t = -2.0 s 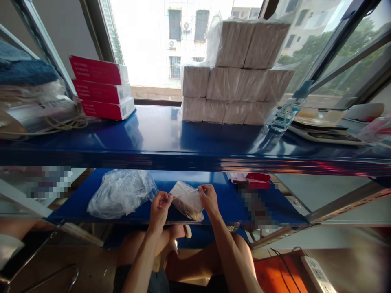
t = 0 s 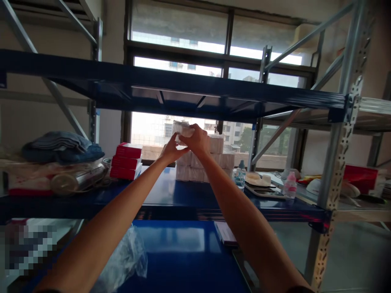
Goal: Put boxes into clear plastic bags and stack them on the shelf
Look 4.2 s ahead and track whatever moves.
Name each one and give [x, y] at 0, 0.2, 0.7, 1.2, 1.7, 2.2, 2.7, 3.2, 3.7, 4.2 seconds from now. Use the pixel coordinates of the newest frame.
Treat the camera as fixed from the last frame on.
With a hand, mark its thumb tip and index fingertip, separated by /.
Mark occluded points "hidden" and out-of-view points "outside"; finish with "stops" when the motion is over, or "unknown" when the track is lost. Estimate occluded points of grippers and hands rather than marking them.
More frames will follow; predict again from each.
white pack in a tied clear bag: [183, 133] [184, 129] [187, 143] stops
clear plastic bag: hidden hidden hidden hidden hidden hidden hidden [120, 244] [149, 236] [177, 246]
left hand: [190, 149]/[179, 131] [187, 136]/[177, 128] [186, 150]/[179, 143] [176, 217]/[185, 213] [153, 264]/[150, 253] [165, 269]/[169, 260] [162, 266]/[166, 265] [113, 265]/[113, 251] [127, 255]/[132, 236] [157, 251]/[160, 240]
right hand: [181, 137]/[190, 128] [180, 132]/[189, 123] [181, 139]/[189, 136] [189, 204]/[186, 206] [179, 249]/[176, 258] [179, 254]/[177, 261] [178, 255]/[176, 263] [134, 276]/[135, 262] [171, 234]/[170, 232] [196, 248]/[189, 233]

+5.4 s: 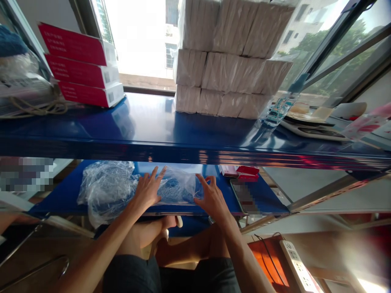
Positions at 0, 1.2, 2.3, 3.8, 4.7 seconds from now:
left hand: [159, 194]/[167, 169] [174, 194]/[177, 186] [178, 201]/[184, 193] [180, 198]/[186, 194] [193, 193]/[198, 188]
right hand: [197, 195]/[196, 174] [190, 198]/[185, 192] [189, 197]/[185, 197] [203, 179]/[202, 174] [223, 178]/[220, 169]

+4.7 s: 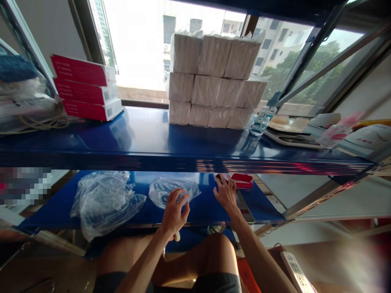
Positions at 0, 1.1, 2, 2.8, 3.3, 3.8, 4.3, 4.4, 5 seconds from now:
clear plastic bag: [173, 191] [173, 191] [173, 191] [173, 191] [172, 194] [170, 193] [170, 191] [170, 191] [172, 204]
pink medicine box: [223, 178] [178, 216] [177, 224] [171, 197] [171, 186] [171, 186] [171, 186] [171, 186] [171, 202]
left hand: [187, 202]/[192, 197] [164, 216]/[166, 208] [157, 225]/[157, 221] [161, 198]/[158, 196] [158, 190]/[156, 186] [153, 188]/[149, 181] [150, 184]/[149, 185] [150, 182]/[149, 182] [176, 194]/[178, 184]
right hand: [217, 186]/[215, 178] [194, 217]/[199, 197] [196, 225]/[197, 216] [184, 200]/[186, 195] [186, 189]/[187, 184] [191, 184]/[190, 188] [196, 184]/[193, 189] [197, 184]/[193, 187] [179, 188]/[174, 188]

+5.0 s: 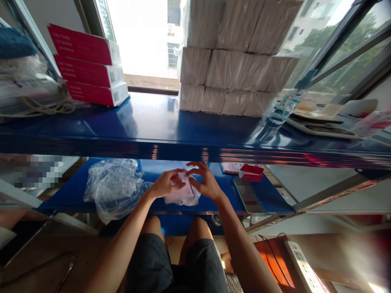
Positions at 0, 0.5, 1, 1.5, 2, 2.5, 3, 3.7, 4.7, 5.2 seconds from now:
clear plastic bag: [183, 193] [178, 195] [173, 196] [184, 198] [181, 186] [182, 185] [177, 186] [148, 173] [169, 91] [171, 94]
pink medicine box: [181, 191] [177, 196] [172, 197] [184, 200] [181, 189] [182, 187] [178, 188] [149, 174] [175, 89] [176, 96]
left hand: [186, 184]/[188, 174] [184, 173]/[184, 187] [185, 179]/[183, 177] [177, 178]/[185, 179] [174, 177]/[171, 180] [164, 185]/[159, 189] unknown
right hand: [190, 178]/[184, 177] [182, 174]/[182, 177] [180, 186]/[182, 189] [185, 180]/[180, 175] [190, 173]/[191, 172] [200, 176]/[200, 176] [182, 193]/[182, 189] [162, 222]/[184, 155] [167, 95]/[169, 73] [164, 101]/[165, 111]

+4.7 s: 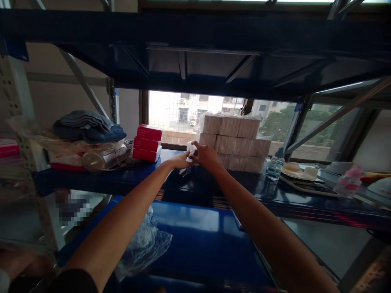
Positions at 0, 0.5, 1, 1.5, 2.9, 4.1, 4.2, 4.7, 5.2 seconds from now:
clear plastic bag: [143, 248] [143, 248] [137, 247] [157, 241] [197, 243] [189, 243] [189, 243] [191, 246] [190, 249]
left hand: [194, 165]/[194, 154] [195, 199]/[204, 194] [162, 252]/[164, 239] [166, 258]/[173, 264] [193, 250]/[188, 258] [184, 252]/[184, 235] [186, 254]/[184, 234] [184, 244]/[180, 252] [180, 256]/[184, 239]
right hand: [191, 157]/[192, 145] [203, 175]/[202, 177] [173, 235]/[170, 235] [184, 241]/[179, 230] [204, 256]/[199, 247] [201, 251]/[193, 237] [200, 261]/[192, 236] [202, 268]/[204, 257] [202, 270]/[197, 248]

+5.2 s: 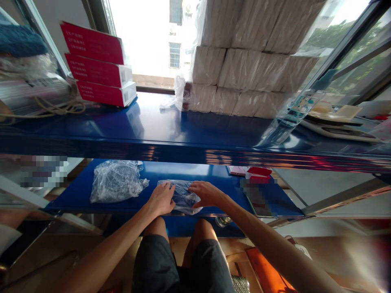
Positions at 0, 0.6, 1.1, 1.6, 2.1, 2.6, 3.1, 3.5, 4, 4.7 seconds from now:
clear plastic bag: [181, 196] [186, 189] [187, 188] [186, 184] [191, 182] stops
pink medicine box: [237, 170] [237, 170] [237, 170] [237, 170] [237, 170] [232, 173] [220, 177] [227, 176] [205, 186] [198, 198]
left hand: [173, 200]/[177, 186] [176, 195]/[179, 184] [176, 192]/[184, 189] [191, 199]/[201, 192] [197, 198]/[206, 191] [219, 180]/[223, 174] [223, 182]/[217, 174] [217, 178]/[213, 166] [191, 186]/[187, 178] [177, 202]/[180, 197]
right hand: [194, 208]/[190, 192] [192, 195]/[190, 185] [197, 187]/[192, 186] [210, 182]/[208, 178] [212, 182]/[208, 179] [222, 177]/[222, 173] [219, 183]/[219, 176] [239, 177]/[230, 176] [222, 187]/[216, 180] [215, 202]/[215, 197]

